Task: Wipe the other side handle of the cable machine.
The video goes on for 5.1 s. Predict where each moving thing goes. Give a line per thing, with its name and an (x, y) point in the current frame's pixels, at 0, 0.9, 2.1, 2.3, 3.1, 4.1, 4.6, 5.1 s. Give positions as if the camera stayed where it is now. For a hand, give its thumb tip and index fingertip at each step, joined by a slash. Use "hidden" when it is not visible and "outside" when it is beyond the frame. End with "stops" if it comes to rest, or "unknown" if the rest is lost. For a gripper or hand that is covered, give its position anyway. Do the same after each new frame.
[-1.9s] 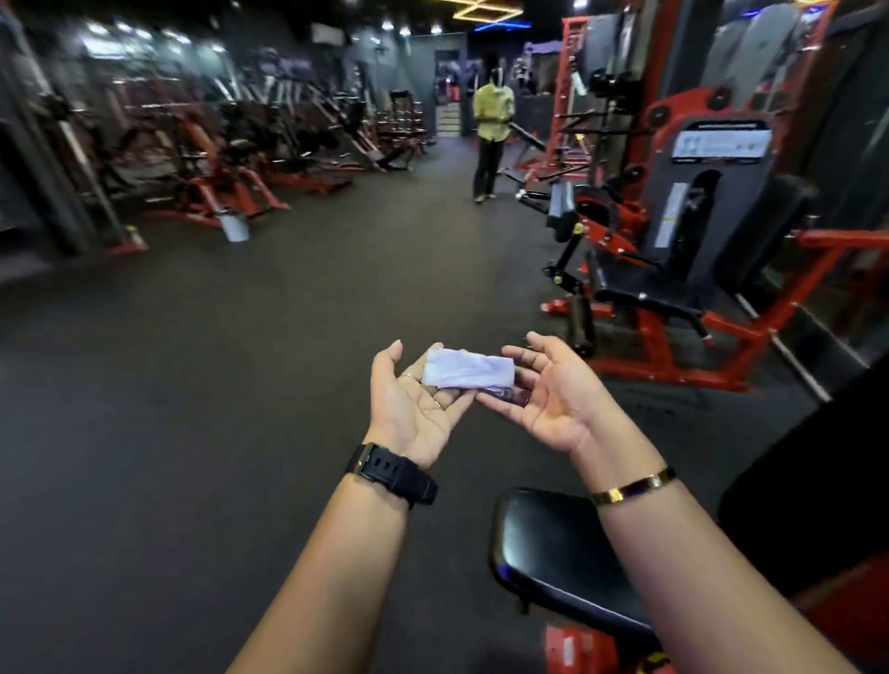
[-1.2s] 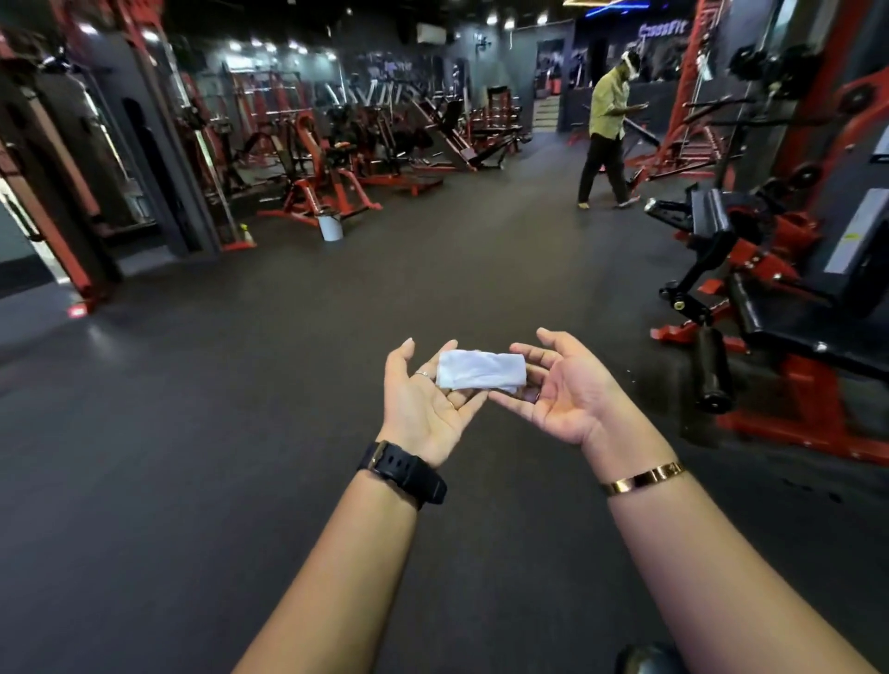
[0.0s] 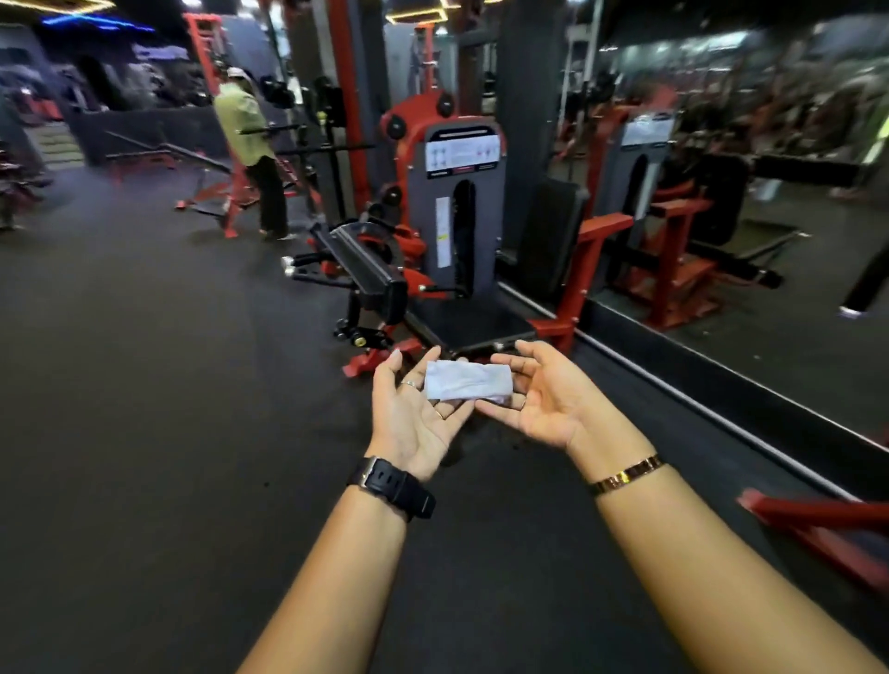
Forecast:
folded white wipe: (468, 381) (791, 281) outside outside outside outside outside outside
left hand: (407, 351)/(447, 353) (751, 247)/(781, 260) outside outside outside outside outside outside
right hand: (510, 347)/(487, 361) (842, 271)/(818, 275) outside outside outside outside outside outside

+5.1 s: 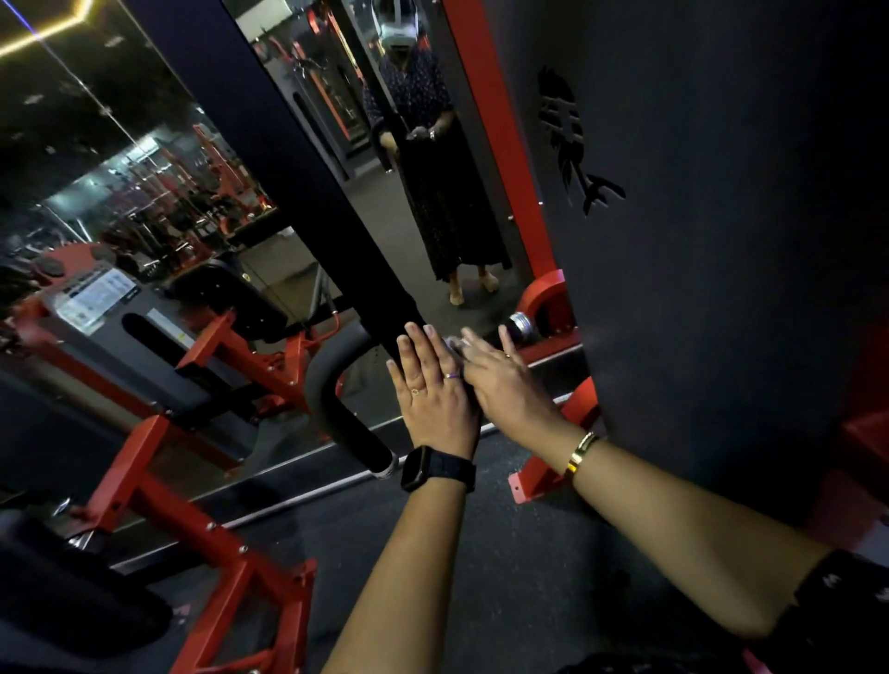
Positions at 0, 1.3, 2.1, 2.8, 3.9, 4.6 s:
folded white wipe: (457, 346) (458, 339) (510, 315) (524, 319) (549, 330) (516, 356)
left hand: (453, 363)/(414, 323) (458, 365)/(415, 318) (465, 383)/(420, 318) (464, 377)/(419, 321) (467, 381)/(422, 321) (476, 387)/(426, 328)
right hand: (473, 367)/(449, 351) (479, 358)/(458, 347) (511, 321)/(497, 311) (527, 334)/(509, 306) (565, 352)/(548, 320) (531, 367)/(516, 350)

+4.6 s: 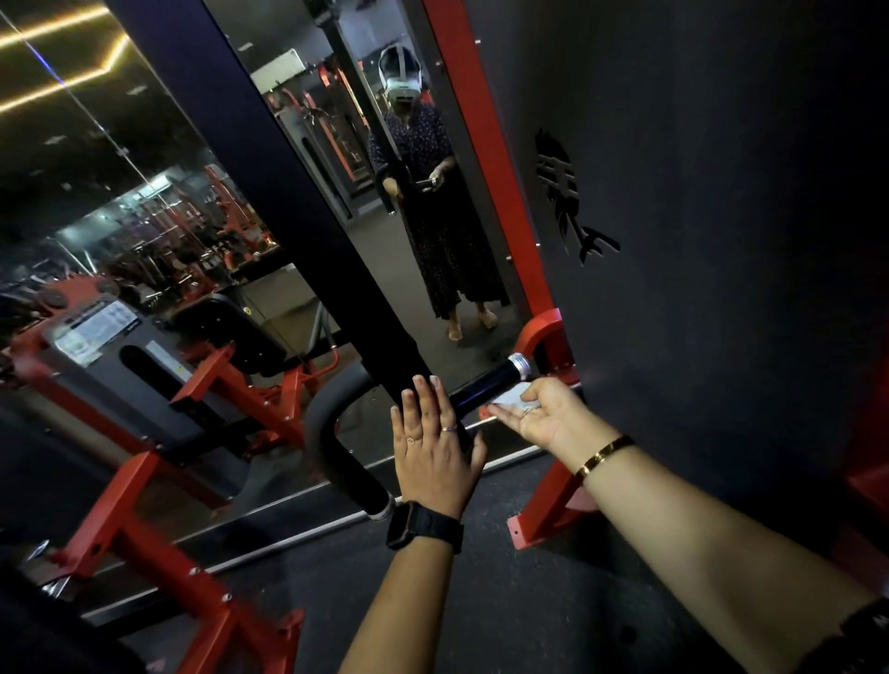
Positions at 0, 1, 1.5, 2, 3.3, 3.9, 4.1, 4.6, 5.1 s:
folded white wipe: (515, 399) (506, 356) (502, 355) (495, 357) (457, 384) (503, 360) (531, 368) (533, 378) (540, 380)
left hand: (476, 431)/(426, 371) (467, 432)/(420, 355) (466, 429)/(422, 355) (465, 429)/(421, 355) (451, 409)/(418, 358) (463, 434)/(419, 356) stops
right hand: (531, 411)/(515, 393) (530, 388)/(502, 356) (525, 388)/(496, 354) (518, 383)/(490, 358) (473, 409)/(446, 391) (524, 368)/(495, 348) (537, 375)/(521, 363) (531, 372)/(520, 366) (544, 386)/(520, 371)

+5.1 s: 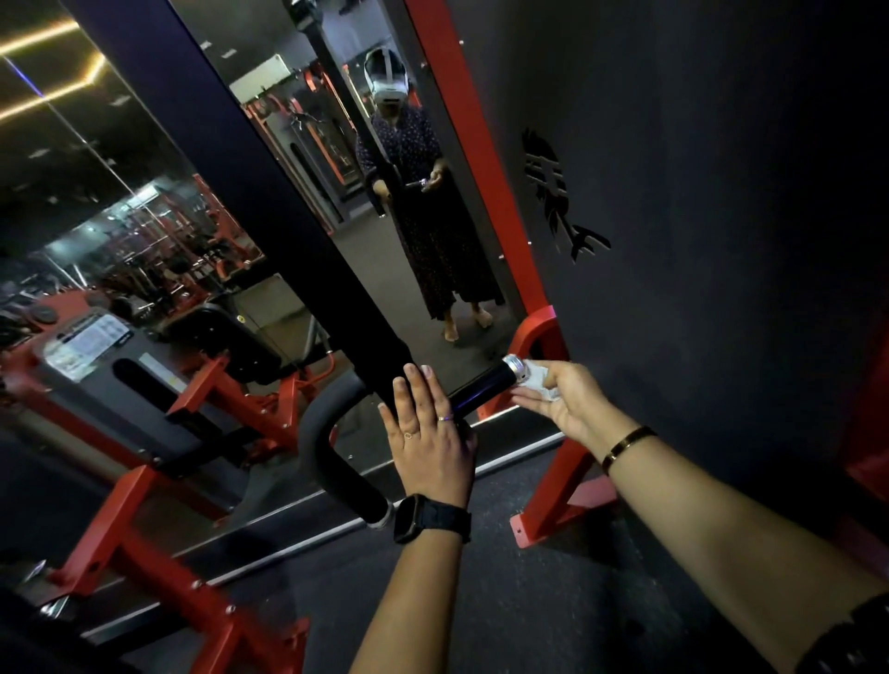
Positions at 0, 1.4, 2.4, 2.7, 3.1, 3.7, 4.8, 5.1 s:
folded white wipe: (536, 379) (459, 381) (515, 402) (493, 424) (519, 393) (506, 344) (292, 461) (325, 391)
left hand: (463, 436)/(414, 361) (454, 414)/(415, 365) (459, 425)/(415, 363) (464, 418)/(415, 364) (463, 424)/(415, 365) (424, 475)/(365, 443) (373, 489)/(308, 460) (374, 485)/(297, 465)
right hand: (540, 386)/(517, 371) (470, 408)/(453, 394) (534, 415)/(513, 390) (498, 433)/(480, 423) (514, 393)/(510, 386) (516, 348)/(512, 337) (332, 480)/(298, 455) (369, 399)/(333, 373)

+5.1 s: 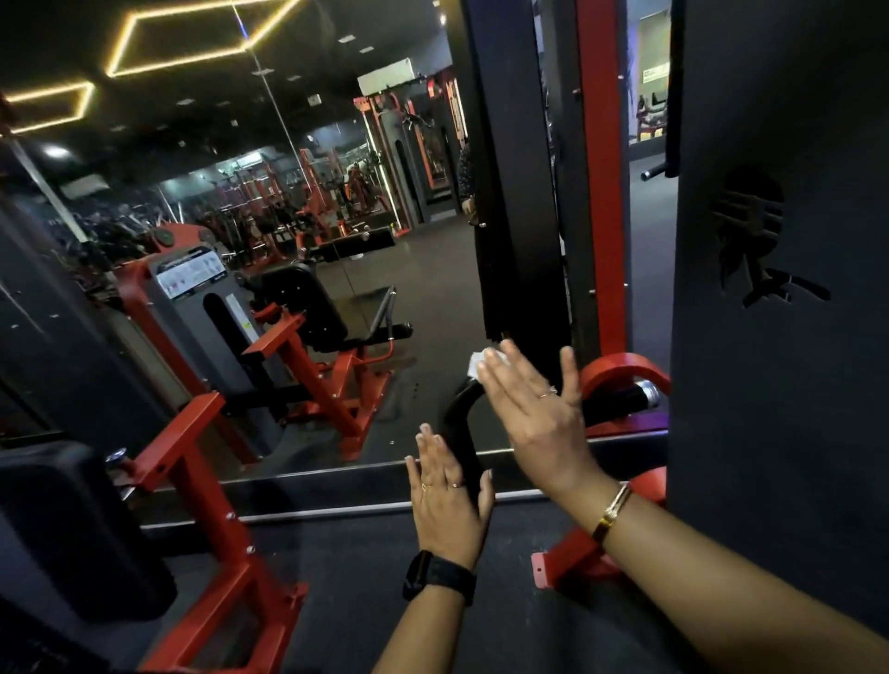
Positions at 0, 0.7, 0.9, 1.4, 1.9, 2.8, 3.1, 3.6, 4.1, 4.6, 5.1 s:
folded white wipe: (482, 363) (483, 362) (456, 389) (453, 424) (437, 456) (438, 441) (469, 414) (470, 480) (447, 481) (445, 485) (471, 485)
left hand: (483, 468)/(428, 425) (484, 470)/(436, 423) (482, 473)/(436, 426) (455, 403)/(466, 340) (497, 375)/(543, 351) (499, 372)/(539, 341) (493, 368)/(528, 339) (499, 382)/(530, 340) (493, 381)/(525, 345) stops
right hand: (522, 382)/(495, 348) (461, 396)/(463, 376) (462, 424)/(436, 405) (469, 455)/(445, 441) (465, 471)/(444, 456) (476, 459)/(445, 448) (486, 435)/(454, 419) (504, 504)/(466, 488) (482, 496)/(453, 483) (473, 494)/(443, 488) (486, 504)/(457, 487)

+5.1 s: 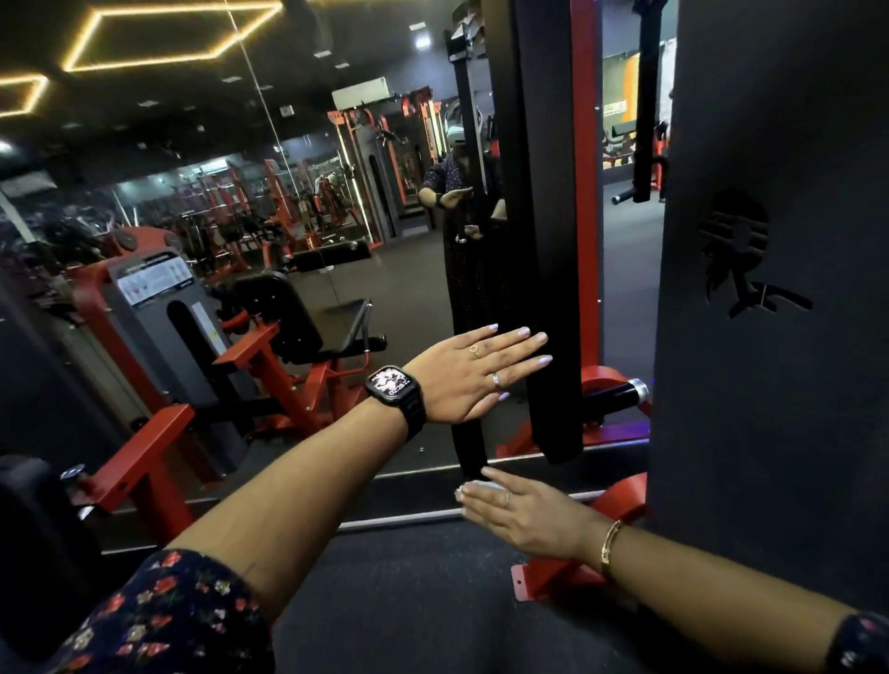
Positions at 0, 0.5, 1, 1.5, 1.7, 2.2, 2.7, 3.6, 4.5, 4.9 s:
folded white wipe: (478, 489) (464, 482) (468, 490) (465, 500) (518, 531) (479, 502) (485, 510) (485, 433) (437, 427) (432, 426)
left hand: (502, 384)/(539, 349) (504, 382)/(538, 348) (502, 384)/(535, 345) (500, 384)/(531, 351) (493, 392)/(518, 358) (496, 402)/(510, 360) (498, 408)/(514, 363) (466, 388)/(510, 361) (475, 339)/(524, 313) (479, 347)/(526, 323)
right hand: (494, 507)/(464, 492) (497, 496)/(475, 480) (506, 513)/(476, 490) (500, 522)/(471, 502) (534, 546)/(515, 506) (489, 508)/(471, 485) (495, 517)/(476, 498) (477, 438)/(485, 397) (471, 437)/(445, 424) (461, 437)/(438, 415)

